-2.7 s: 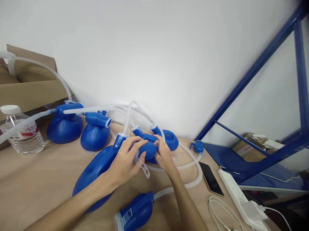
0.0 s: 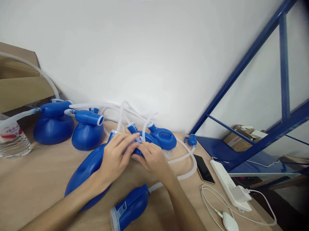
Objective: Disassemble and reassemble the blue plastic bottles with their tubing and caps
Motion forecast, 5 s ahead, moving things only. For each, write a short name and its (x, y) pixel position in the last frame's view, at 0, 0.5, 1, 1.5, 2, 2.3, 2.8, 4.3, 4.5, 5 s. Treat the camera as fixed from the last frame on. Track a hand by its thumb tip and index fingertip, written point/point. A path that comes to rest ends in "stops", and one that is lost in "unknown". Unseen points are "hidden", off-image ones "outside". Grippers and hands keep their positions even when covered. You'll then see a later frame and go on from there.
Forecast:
blue funnel cup with hose: (139, 146) (143, 152) (144, 154) (144, 154) (146, 153) (146, 154) (144, 155) (140, 152) (139, 146) (94, 136)
left hand: (134, 143)/(139, 134) (139, 154)/(142, 154) (135, 147)/(139, 148) (129, 152)/(139, 154) (137, 152)/(138, 152) (136, 150)/(139, 150) (132, 152)/(139, 154) (135, 156)/(144, 150) (126, 150)/(134, 139) (89, 138)/(91, 123)
right hand: (131, 159)/(133, 148) (141, 160)/(140, 152) (140, 157)/(139, 148) (137, 157)/(138, 150) (138, 160)/(139, 151) (139, 158)/(142, 153) (142, 162)/(146, 163) (141, 155)/(141, 156) (141, 152)/(141, 141) (119, 167)/(119, 147)

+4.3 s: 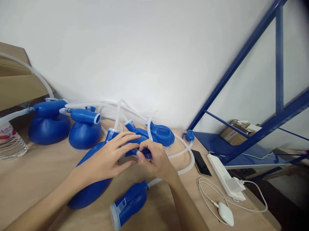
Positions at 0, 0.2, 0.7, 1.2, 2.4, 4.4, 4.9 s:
blue funnel cup with hose: (138, 149) (136, 143) (91, 134) (92, 138) (144, 119) (166, 114) (166, 114)
blue plastic urinal bottle: (89, 180) (89, 180) (89, 180) (92, 175) (121, 151) (162, 122) (161, 122)
blue funnel cup with hose: (189, 135) (189, 135) (189, 135) (189, 135) hidden (217, 123) (214, 81)
translucent cap with strap: hidden hidden (72, 135) (72, 138) (108, 104) hidden hidden
left hand: (132, 153)/(142, 147) (123, 146)/(131, 136) (85, 136)/(88, 122) (84, 141)/(90, 127) (99, 143)/(103, 114) (158, 117)/(156, 116) (162, 144)/(166, 127)
right hand: (138, 151)/(138, 152) (139, 148)/(138, 137) (118, 164)/(117, 144) (111, 172)/(107, 156) (121, 171)/(139, 138) (208, 126)/(223, 124) (193, 108)/(222, 94)

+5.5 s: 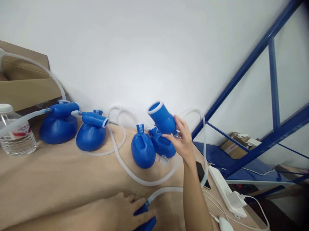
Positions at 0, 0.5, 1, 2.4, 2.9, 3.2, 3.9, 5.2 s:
blue funnel cup with hose: (163, 119) (156, 134) (168, 139) (187, 143) (160, 147) (151, 149) (144, 147) (157, 149)
blue lidded funnel cup with hose: (144, 218) (129, 189) (146, 185) (138, 182) stops
translucent cap with strap: hidden hidden hidden (167, 164) (136, 141) (140, 146) (127, 144) (143, 149)
left hand: outside/(159, 211) (114, 190)/(130, 183) (141, 181)/(148, 175) (167, 169)/(168, 169) (148, 132)/(141, 139) (144, 130)/(145, 133) (138, 125)/(141, 136) (149, 143)/(154, 139)
right hand: (164, 133)/(173, 114) (159, 144)/(161, 129) (172, 147)/(172, 134) (187, 153)/(191, 136) (170, 152)/(155, 144) (160, 148)/(145, 151) (138, 158)/(140, 136) (154, 146)/(144, 140)

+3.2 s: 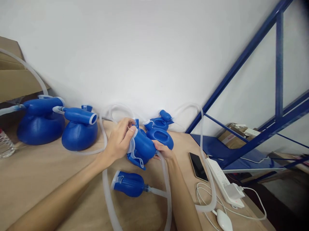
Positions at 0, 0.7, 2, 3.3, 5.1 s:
blue funnel cup with hose: (143, 146) (132, 146) (150, 149) (143, 141) (114, 157)
translucent cap with strap: (132, 142) (117, 142) (134, 147) hidden hidden
left hand: (133, 126)/(136, 128) (126, 120)/(132, 132) (137, 141)/(146, 134) (140, 132)/(144, 129) (101, 158)/(116, 144)
right hand: (154, 144)/(139, 148) (127, 157)/(131, 132) (146, 143)/(137, 136) (139, 138)/(136, 132) (161, 157)/(159, 156)

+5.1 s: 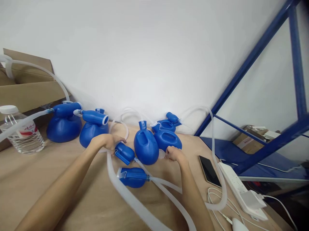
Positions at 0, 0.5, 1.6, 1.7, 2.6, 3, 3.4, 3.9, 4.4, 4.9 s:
blue funnel cup with hose: (124, 153) (129, 158) stops
blue funnel cup with hose: (95, 117) (97, 118) (116, 127) (118, 127) (111, 133) (116, 122) (122, 130) (108, 117) (111, 121) (113, 119)
translucent cap with strap: (162, 154) (171, 131) (128, 127) (130, 126) (126, 131) (130, 118) (135, 127) (119, 101) (124, 107) (126, 106)
left hand: (112, 155)/(125, 143) (97, 119)/(98, 110) (120, 134)/(119, 125) (122, 134)/(120, 125) (122, 139)/(127, 127) (127, 132)/(126, 118) (133, 137)/(134, 124) (114, 112)/(118, 117) (117, 115)/(121, 120) (120, 115)/(124, 114)
right hand: (168, 158)/(166, 157) (172, 136)/(175, 142) (126, 128)/(131, 129) (127, 127)/(130, 121) (107, 150)/(116, 123) (128, 127)/(130, 106) (134, 117)/(124, 116) (136, 129)/(136, 113) (137, 123)/(130, 120) (134, 125)/(129, 120)

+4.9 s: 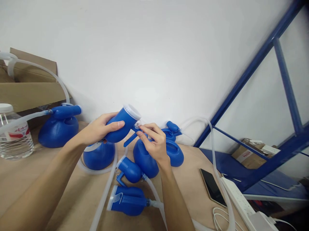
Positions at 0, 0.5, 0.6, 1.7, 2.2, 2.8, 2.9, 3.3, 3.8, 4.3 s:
blue funnel cup with hose: (121, 125) (122, 123) (123, 124) hidden (123, 126) (125, 125) (123, 124) (123, 124) (126, 124) (107, 116)
translucent cap with strap: (132, 112) (131, 110) (133, 112) (133, 113) (134, 111) (136, 110) (135, 110) (133, 110) (139, 118) (117, 111)
right hand: (139, 132)/(135, 126) (140, 132)/(131, 125) (143, 130)/(135, 124) (141, 133)/(133, 129) (141, 131)/(134, 129) (142, 128)/(141, 126) (142, 128)/(138, 126) (139, 128)/(134, 126) (136, 130)/(135, 132) (103, 151)/(110, 133)

